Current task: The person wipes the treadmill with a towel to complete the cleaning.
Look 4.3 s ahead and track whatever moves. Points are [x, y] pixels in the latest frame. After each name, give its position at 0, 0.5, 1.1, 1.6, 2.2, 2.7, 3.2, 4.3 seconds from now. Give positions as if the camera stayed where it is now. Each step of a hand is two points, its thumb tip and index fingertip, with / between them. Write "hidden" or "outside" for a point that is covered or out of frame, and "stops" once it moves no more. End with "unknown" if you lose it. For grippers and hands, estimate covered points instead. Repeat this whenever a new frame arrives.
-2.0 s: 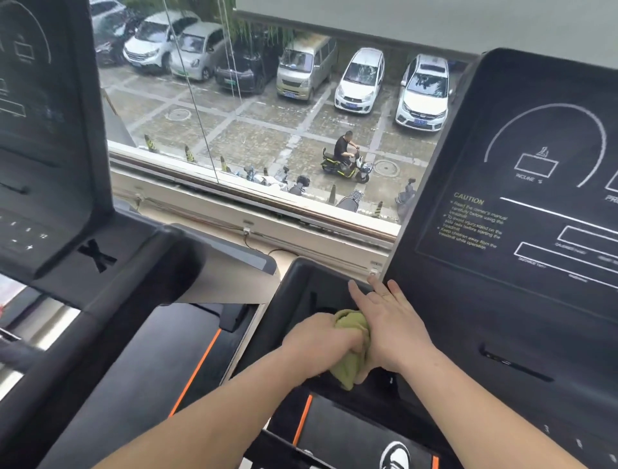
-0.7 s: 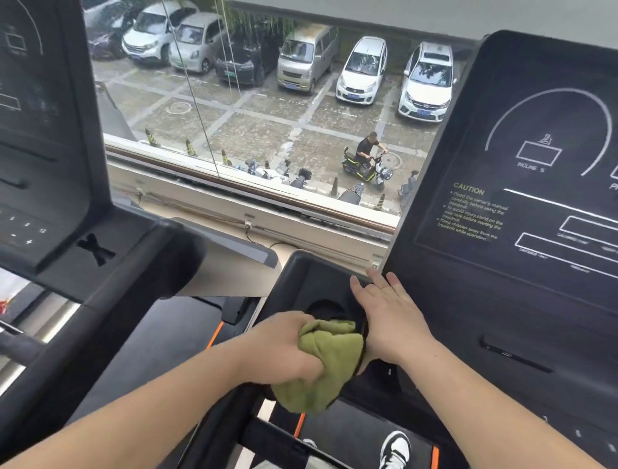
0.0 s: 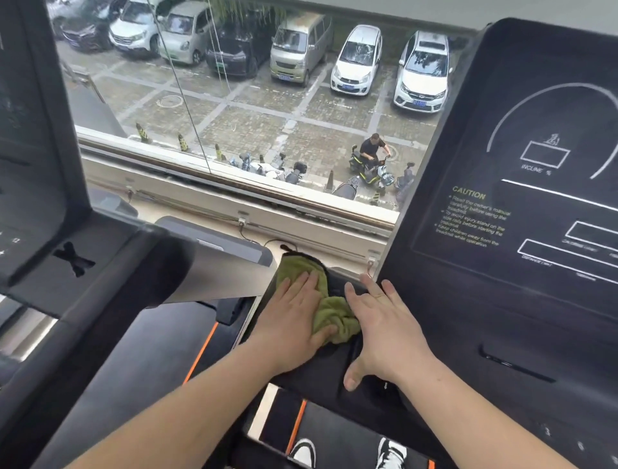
green towel with black trim: [317, 300] [315, 307] [323, 315] [346, 268] [324, 330] [319, 404] [222, 350] [288, 284]
left hand: [336, 325]/[324, 290] [338, 337]/[315, 303] [342, 341]/[325, 305] [357, 267]/[336, 266] [336, 348]/[315, 324] [345, 426]/[316, 403] [240, 359]/[214, 358] [290, 302]/[271, 281]
right hand: [340, 384]/[346, 276] [333, 378]/[357, 286] [336, 378]/[358, 282] [337, 385]/[361, 277] [339, 383]/[357, 287] [344, 372]/[351, 321] [328, 370]/[331, 301] [315, 304]/[318, 259]

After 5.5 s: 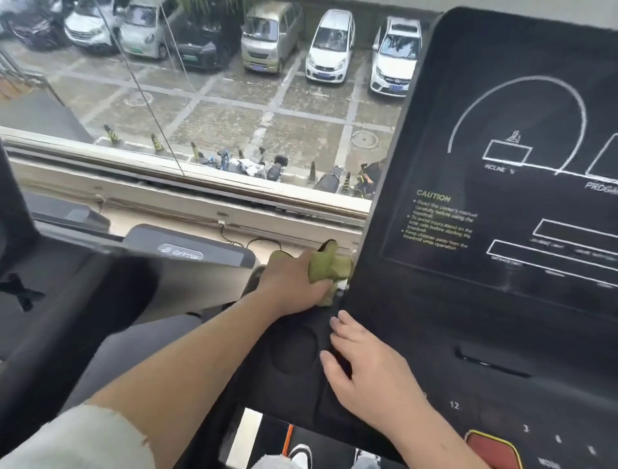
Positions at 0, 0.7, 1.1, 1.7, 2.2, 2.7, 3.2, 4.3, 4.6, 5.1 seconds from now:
green towel with black trim: [323, 266] [302, 295] [297, 290] [311, 330] [203, 411] [200, 456] outside outside outside outside
left hand: [329, 280]/[314, 266] [322, 339]/[314, 295] [317, 332]/[307, 292] [320, 362]/[307, 347] [190, 414]/[203, 396] [203, 460]/[195, 428] outside outside outside outside
right hand: [326, 353]/[324, 339] [321, 367]/[319, 337] [322, 366]/[318, 335] [336, 345]/[334, 360] [292, 356]/[293, 373] [256, 417]/[258, 420] outside outside outside outside

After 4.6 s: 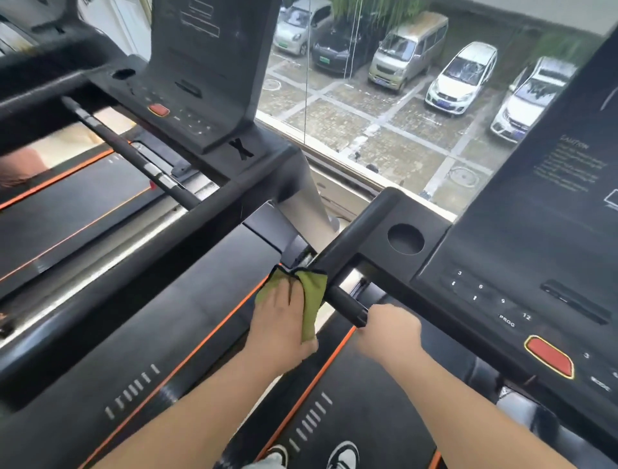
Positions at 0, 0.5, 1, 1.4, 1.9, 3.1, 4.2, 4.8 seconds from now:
green towel with black trim: [301, 295] [296, 285] [288, 292] [294, 282] [241, 350] [109, 466] outside outside
left hand: [319, 337]/[299, 285] [320, 322]/[293, 279] [276, 417]/[293, 401] [256, 426]/[265, 405] [218, 462]/[222, 443] outside outside outside
right hand: [367, 328]/[374, 328] [368, 328]/[379, 329] [282, 346]/[273, 309] [274, 312]/[270, 298] [230, 414]/[218, 372] outside outside outside

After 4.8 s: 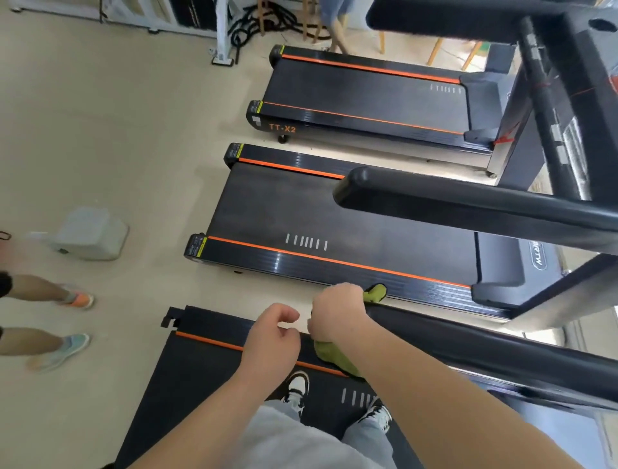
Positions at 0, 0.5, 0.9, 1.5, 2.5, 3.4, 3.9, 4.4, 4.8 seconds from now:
green towel with black trim: [343, 340] [435, 340] [456, 342] [585, 397] outside [525, 366] [353, 326] [511, 384] [603, 454]
left hand: [291, 331]/[299, 315] [359, 302]/[378, 290] [476, 385]/[485, 306] outside/[598, 357] outside [501, 394]/[544, 345] [353, 347]/[368, 299] [506, 430]/[544, 393] outside
right hand: [315, 317]/[330, 308] [445, 303]/[454, 315] [482, 359]/[478, 331] outside outside [583, 390]/[566, 385] [451, 378]/[428, 383] [535, 368]/[490, 358] outside/[597, 417]

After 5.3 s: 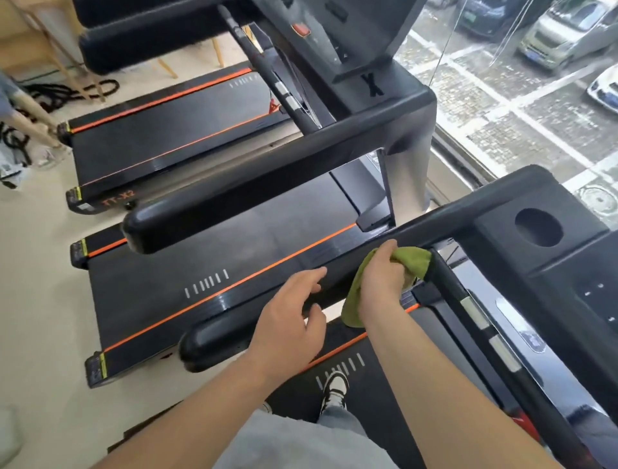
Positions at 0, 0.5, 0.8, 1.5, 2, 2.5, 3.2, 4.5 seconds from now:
green towel with black trim: [381, 280] [252, 352] [188, 384] [172, 386] [228, 444] [444, 397] [476, 206] [453, 285]
left hand: [312, 307]/[325, 270] [187, 351]/[203, 338] [119, 383]/[132, 366] [94, 401]/[106, 379] [199, 413]/[240, 408] [441, 384]/[453, 390] [489, 246]/[479, 237] [489, 309]/[487, 304]
right hand: [394, 242]/[381, 258] [274, 317]/[268, 332] [214, 349]/[203, 362] [194, 359]/[182, 368] [240, 401]/[240, 381] [466, 386]/[447, 371] [507, 365]/[513, 337] [504, 368]/[524, 378]

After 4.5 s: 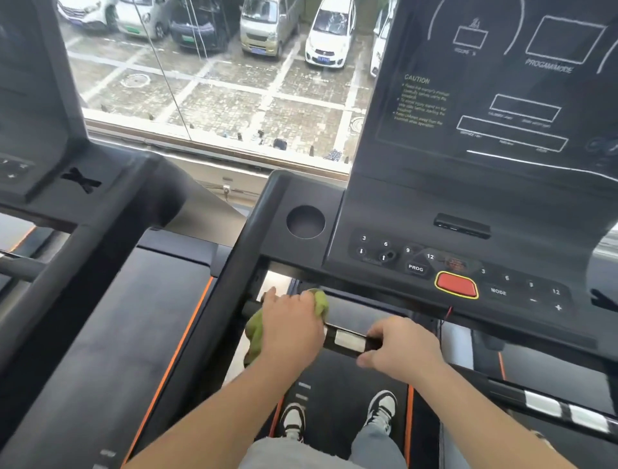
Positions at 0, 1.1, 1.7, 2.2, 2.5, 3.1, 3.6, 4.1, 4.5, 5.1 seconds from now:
green towel with black trim: [282, 321] [285, 306] [290, 310] [296, 313] [306, 339] [393, 356] [323, 340] [334, 346] [385, 358] [341, 346]
left hand: [318, 317]/[315, 314] [264, 341]/[277, 310] [262, 348]/[278, 314] [273, 357]/[286, 312] [347, 342]/[357, 326] [433, 366]/[422, 366] [363, 324]/[354, 334] [396, 334]/[369, 338] [380, 341]/[369, 338] [353, 312]/[336, 316]
right hand: [356, 358]/[372, 348] [359, 358]/[372, 349] [355, 361]/[370, 352] [357, 356]/[370, 349] [386, 370]/[398, 339] [437, 373]/[436, 366] [421, 375]/[440, 371] [439, 384]/[437, 371] [439, 382]/[433, 366] [437, 381]/[433, 367]

